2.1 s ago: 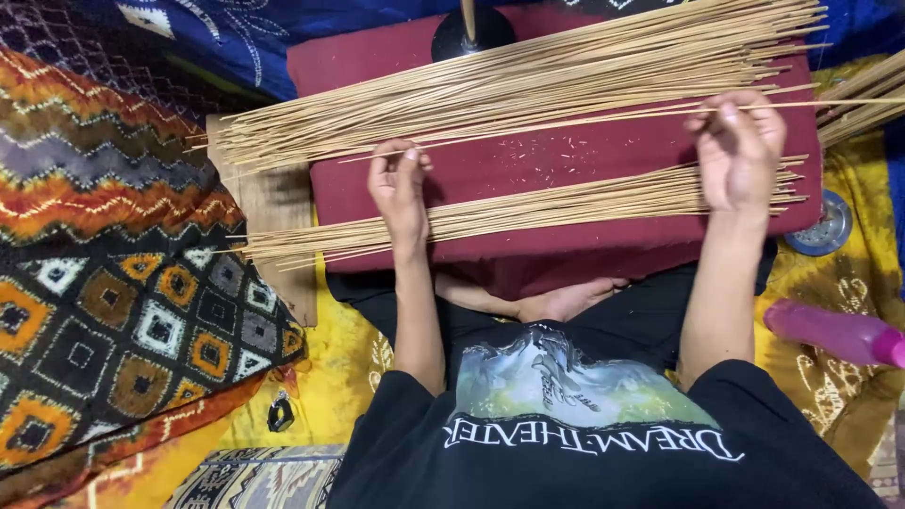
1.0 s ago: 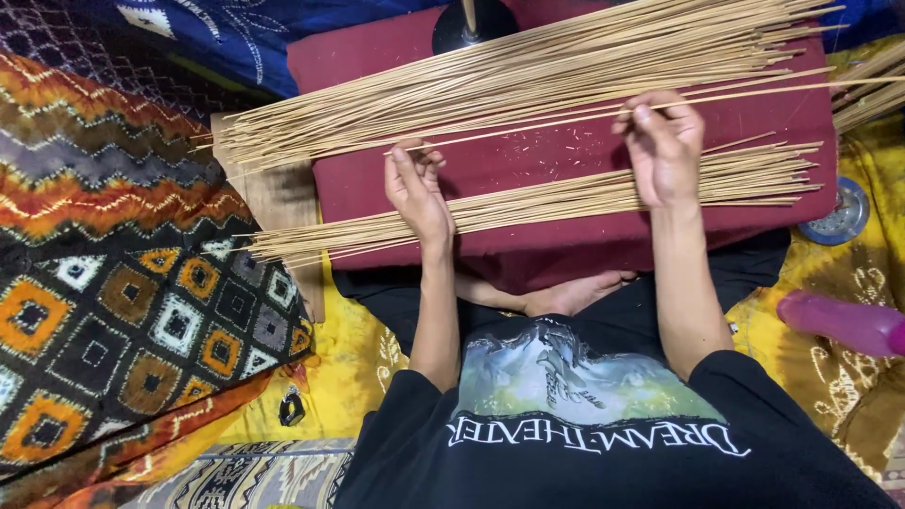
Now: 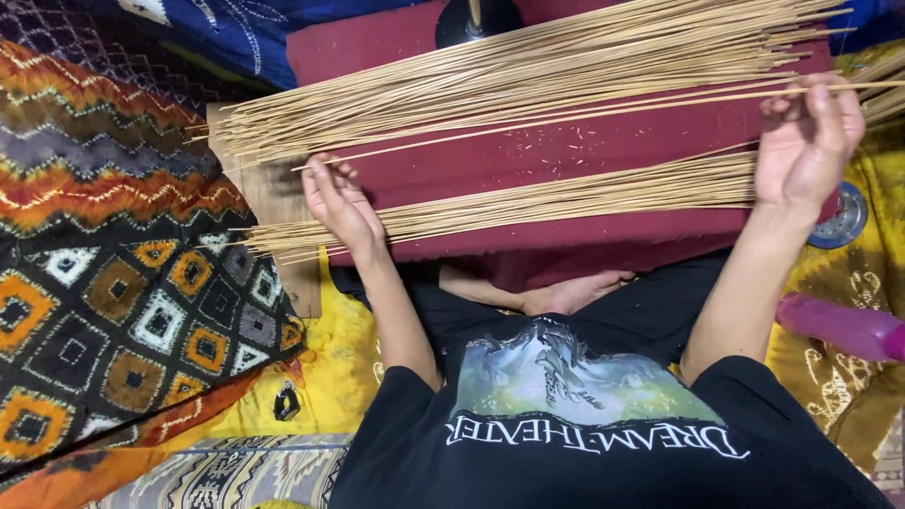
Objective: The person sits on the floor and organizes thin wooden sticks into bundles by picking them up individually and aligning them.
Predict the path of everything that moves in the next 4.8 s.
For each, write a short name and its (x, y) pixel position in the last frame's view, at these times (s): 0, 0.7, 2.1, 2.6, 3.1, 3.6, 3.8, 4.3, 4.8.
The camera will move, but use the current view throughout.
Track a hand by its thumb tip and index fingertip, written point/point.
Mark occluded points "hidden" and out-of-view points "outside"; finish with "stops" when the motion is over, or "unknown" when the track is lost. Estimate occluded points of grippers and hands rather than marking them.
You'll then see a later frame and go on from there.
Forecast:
thin wooden stick: (622, 110) (508, 130) (441, 155) (443, 154) (388, 174) (387, 169) (405, 169) (420, 154) (526, 146)
left hand: (318, 165)/(321, 156) (462, 131)/(460, 125) (504, 148)/(499, 137) (496, 147)/(489, 138) (554, 157)/(549, 144) (534, 148)/(527, 137) (558, 156)/(552, 143) (527, 148)/(520, 135) (378, 167)/(366, 160)
right hand: (813, 90)/(820, 83) (639, 121)/(638, 114) (674, 123)/(680, 108) (787, 100)/(718, 84) (605, 142)/(601, 137) (650, 135)/(657, 98) (611, 150)/(609, 131) (683, 120)/(685, 111) (824, 106)/(824, 104)

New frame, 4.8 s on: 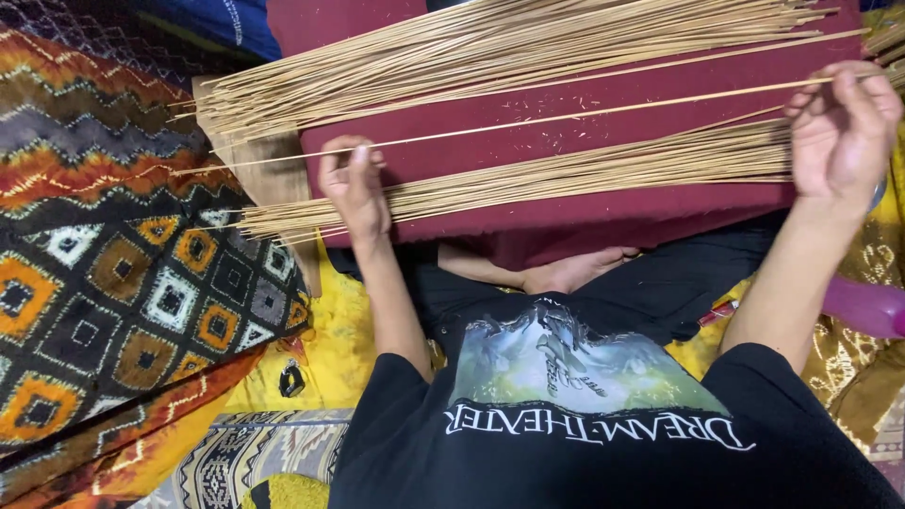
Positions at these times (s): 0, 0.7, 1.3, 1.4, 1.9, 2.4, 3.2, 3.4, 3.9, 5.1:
thin wooden stick: (523, 123) (568, 154) hidden hidden hidden hidden hidden hidden hidden hidden
small bundle of wooden sticks: (546, 177) (546, 177) (546, 177) (536, 172) (537, 209) (552, 202) (545, 176) stops
thin wooden stick: (549, 83) (549, 83) (549, 83) (549, 83) (549, 83) (549, 83) (543, 79) (547, 93) (450, 97) (390, 107)
left hand: (369, 148)/(356, 141) (257, 191)/(237, 183) (402, 166)/(373, 136) (473, 206)/(438, 143) (454, 211)/(457, 201) (452, 219)/(450, 204) (502, 159)/(492, 129) (532, 148)/(529, 120) (512, 95)/(519, 87) (464, 101)/(462, 90)
right hand: (843, 74)/(842, 72) (890, 96)/(881, 103) (685, 153)/(700, 91) (620, 199)/(638, 106) (646, 198)/(640, 169) (679, 174)/(680, 169) (648, 85)/(640, 58) (644, 76)/(644, 74) (595, 89)/(589, 90) (642, 62)/(641, 46)

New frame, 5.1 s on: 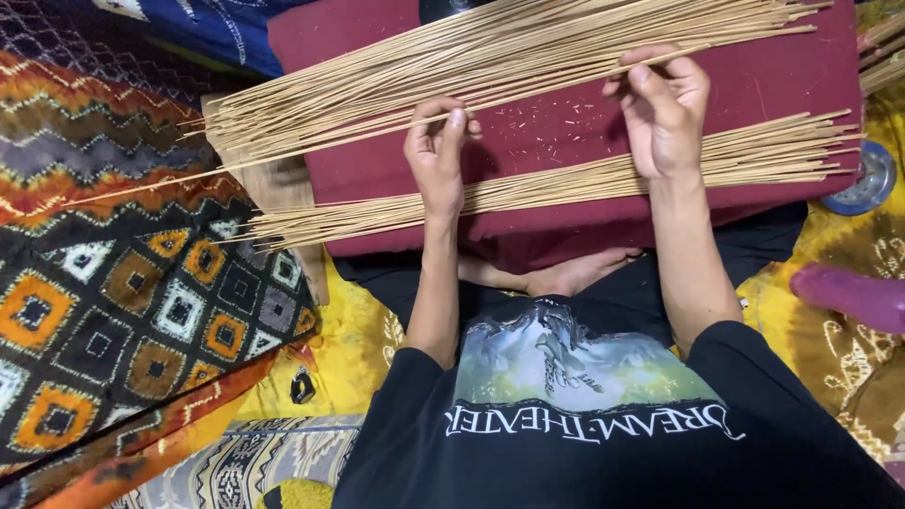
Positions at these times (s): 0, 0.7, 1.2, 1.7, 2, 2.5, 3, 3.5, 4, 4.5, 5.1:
thin wooden stick: (382, 131) (390, 130) (452, 108) (482, 106) (493, 110) (546, 113) (558, 117) (635, 91) (554, 129) (612, 96) (710, 91)
left hand: (461, 116)/(459, 106) (465, 120)/(462, 106) (420, 119)/(415, 106) (383, 130)/(380, 120) (410, 132)/(406, 122) (455, 137)/(450, 125) (466, 139)/(465, 127) (400, 145)/(395, 135) (524, 146)/(520, 128) (414, 139)/(409, 127) (400, 142)/(397, 133)
right hand: (634, 74)/(633, 59) (626, 86)/(626, 73) (754, 51)/(755, 42) (806, 59)/(805, 54) (745, 68)/(751, 58) (671, 92)/(673, 83) (628, 106)/(630, 97) (717, 77)/(722, 67) (584, 126)/(586, 113) (687, 84)/(694, 73) (634, 102)/(637, 91)

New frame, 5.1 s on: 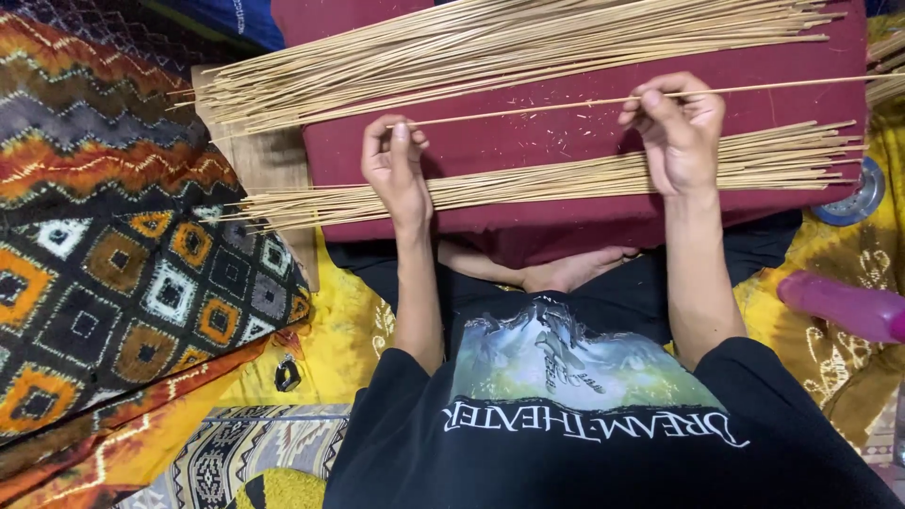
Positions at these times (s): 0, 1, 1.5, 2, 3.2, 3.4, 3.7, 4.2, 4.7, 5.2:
thin wooden stick: (728, 91) (668, 108) (602, 98) (560, 114) (378, 164) (397, 149) (402, 145) (451, 135) (526, 127) (478, 146)
left hand: (403, 128)/(400, 118) (437, 138)/(431, 124) (418, 129)/(413, 122) (458, 135)/(452, 127) (528, 141)/(522, 130) (500, 136)/(495, 128) (483, 134)/(479, 126) (491, 131)/(486, 123) (465, 142)/(459, 130) (485, 150)/(479, 137)
right hand: (646, 99)/(649, 87) (603, 122)/(609, 108) (673, 90)/(673, 78) (658, 103)/(655, 92) (628, 116)/(617, 112) (663, 106)/(652, 100) (687, 99)/(677, 91) (679, 105)/(674, 97) (668, 110)/(675, 99) (734, 99)/(737, 92)

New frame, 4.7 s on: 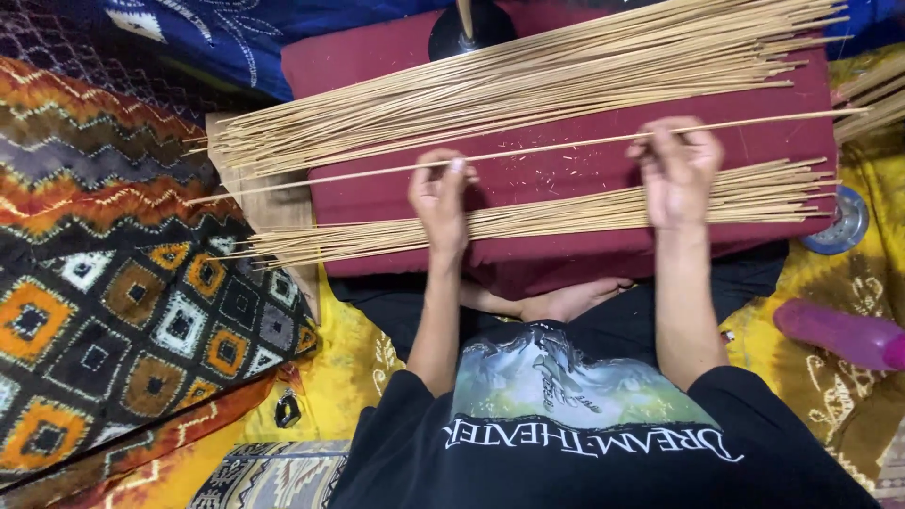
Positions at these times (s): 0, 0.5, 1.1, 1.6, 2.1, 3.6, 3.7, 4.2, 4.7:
small bundle of wooden sticks: (534, 218) (534, 218) (534, 218) (534, 218) (534, 218) (534, 218) (534, 218) (534, 218) (555, 200)
thin wooden stick: (520, 151) (475, 169) (511, 170) (483, 162) (531, 174) (566, 174) (564, 194) hidden hidden
left hand: (462, 165)/(457, 154) (481, 172)/(476, 160) (544, 171)/(539, 160) (475, 170)/(468, 157) (540, 181)/(535, 167) (264, 220)/(236, 213) (257, 225)/(240, 218) (438, 199)/(421, 168) (474, 230)/(464, 198)
right hand: (655, 134)/(661, 124) (717, 124)/(719, 118) (581, 164)/(581, 156) (718, 131)/(728, 116) (586, 174)/(587, 159) (884, 174)/(867, 153) (876, 182)/(864, 164) (649, 199)/(664, 153) (617, 211)/(628, 172)

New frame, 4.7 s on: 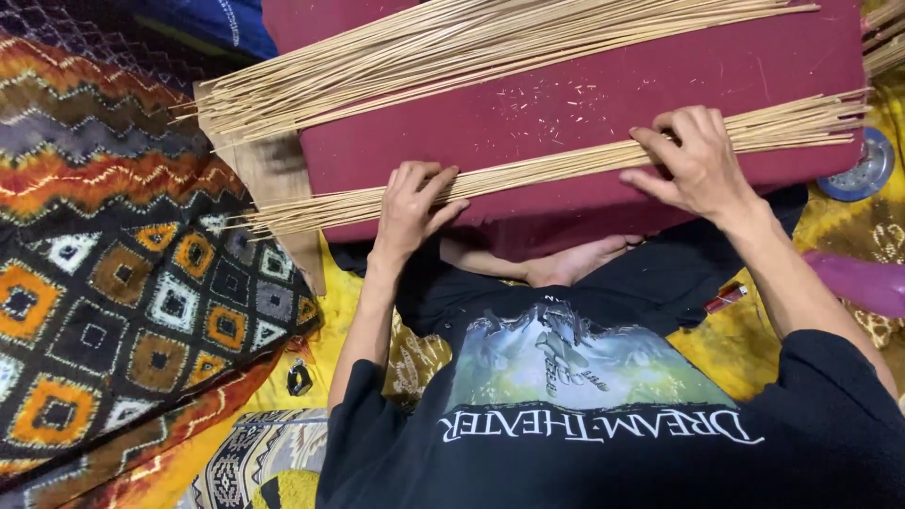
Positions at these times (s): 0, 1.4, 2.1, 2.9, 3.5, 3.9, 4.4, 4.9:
small bundle of wooden sticks: (546, 167) (544, 148) (522, 156) (535, 161) (550, 151) stops
thin wooden stick: hidden hidden hidden (501, 81) (486, 111) (383, 141) (397, 145) (410, 150)
left hand: (468, 201)/(455, 167) (448, 180)/(432, 148) (446, 170)/(428, 143) (514, 95)/(517, 71) (457, 117)/(456, 111) (518, 155)/(501, 133) (516, 129)/(522, 120) (514, 132)/(518, 119)
right hand: (621, 173)/(633, 129) (633, 145)/(634, 105) (626, 145)/(626, 114) (645, 171)/(651, 137) (712, 85)/(715, 70) (638, 95)/(636, 93) (643, 115)/(652, 95) (649, 108)/(647, 92)

